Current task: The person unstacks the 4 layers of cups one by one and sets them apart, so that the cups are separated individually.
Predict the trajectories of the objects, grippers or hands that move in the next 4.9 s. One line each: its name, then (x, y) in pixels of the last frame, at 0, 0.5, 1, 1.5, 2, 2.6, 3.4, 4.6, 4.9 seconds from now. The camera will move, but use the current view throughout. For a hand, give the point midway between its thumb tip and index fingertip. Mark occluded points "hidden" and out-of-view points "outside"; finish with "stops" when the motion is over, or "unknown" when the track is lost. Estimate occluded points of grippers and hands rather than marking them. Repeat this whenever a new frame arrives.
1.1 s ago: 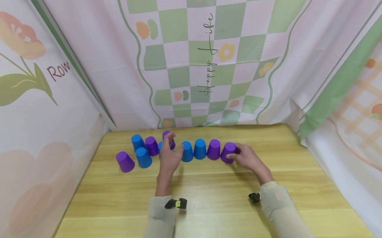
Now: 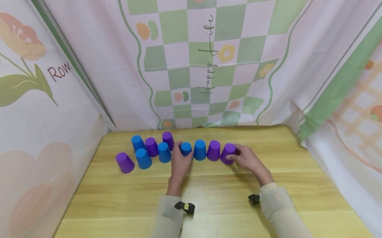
blue plastic cup: (186, 151) (186, 151) (186, 151) (183, 151) (181, 152) (177, 155) (157, 163) stops
left hand: (195, 146) (194, 147) (194, 147) (192, 148) (189, 149) (186, 152) (166, 159) (162, 159) (161, 157)

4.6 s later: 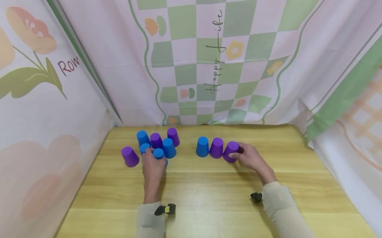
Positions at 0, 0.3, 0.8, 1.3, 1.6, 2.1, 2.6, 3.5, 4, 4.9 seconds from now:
left hand: (167, 155) (166, 154) (164, 150) (164, 147) (174, 142) (199, 145) (207, 143) stops

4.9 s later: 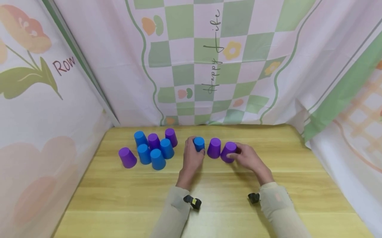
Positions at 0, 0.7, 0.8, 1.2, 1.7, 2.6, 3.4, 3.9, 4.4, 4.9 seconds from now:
blue plastic cup: (199, 145) (195, 144) (194, 144) (192, 145) (182, 149) (149, 163) (135, 170) stops
left hand: (207, 143) (204, 142) (203, 142) (202, 144) (192, 146) (158, 158) (143, 166) (141, 167) (141, 167) (137, 154)

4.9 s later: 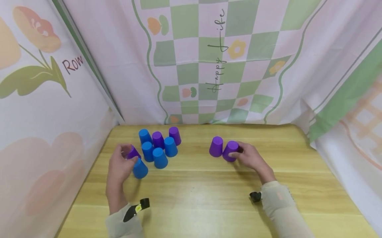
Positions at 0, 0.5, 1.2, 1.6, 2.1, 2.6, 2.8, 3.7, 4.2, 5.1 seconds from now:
purple plastic cup: (216, 147) (216, 147) (216, 147) (216, 147) (216, 147) (217, 144) (217, 144) (213, 144) (206, 143) (199, 144)
left hand: (142, 152) (155, 143) (204, 144) (214, 141) (224, 140) (227, 142) (226, 143) (222, 142) (215, 141) (209, 142)

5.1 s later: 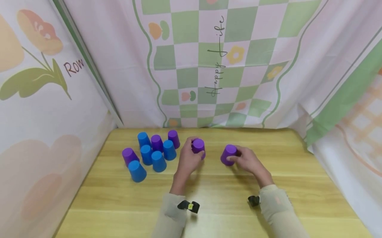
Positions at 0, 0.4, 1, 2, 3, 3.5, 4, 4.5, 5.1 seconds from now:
purple plastic cup: (198, 147) (192, 150) (185, 159) (160, 171) (155, 174) stops
left hand: (208, 145) (203, 148) (194, 156) (170, 168) (163, 171) (162, 170) (168, 161) (222, 155) (238, 151)
right hand: (236, 154) (237, 154) (236, 153) (236, 153) (235, 153) (235, 153) (236, 152) (249, 153) (255, 153)

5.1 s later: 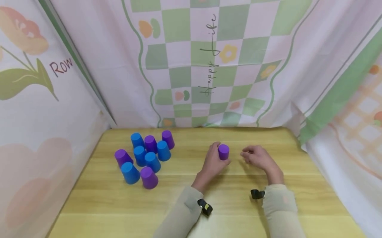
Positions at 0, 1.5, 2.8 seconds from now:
purple plastic cup: (223, 153) (216, 151) (180, 154)
left hand: (233, 151) (226, 150) (190, 151)

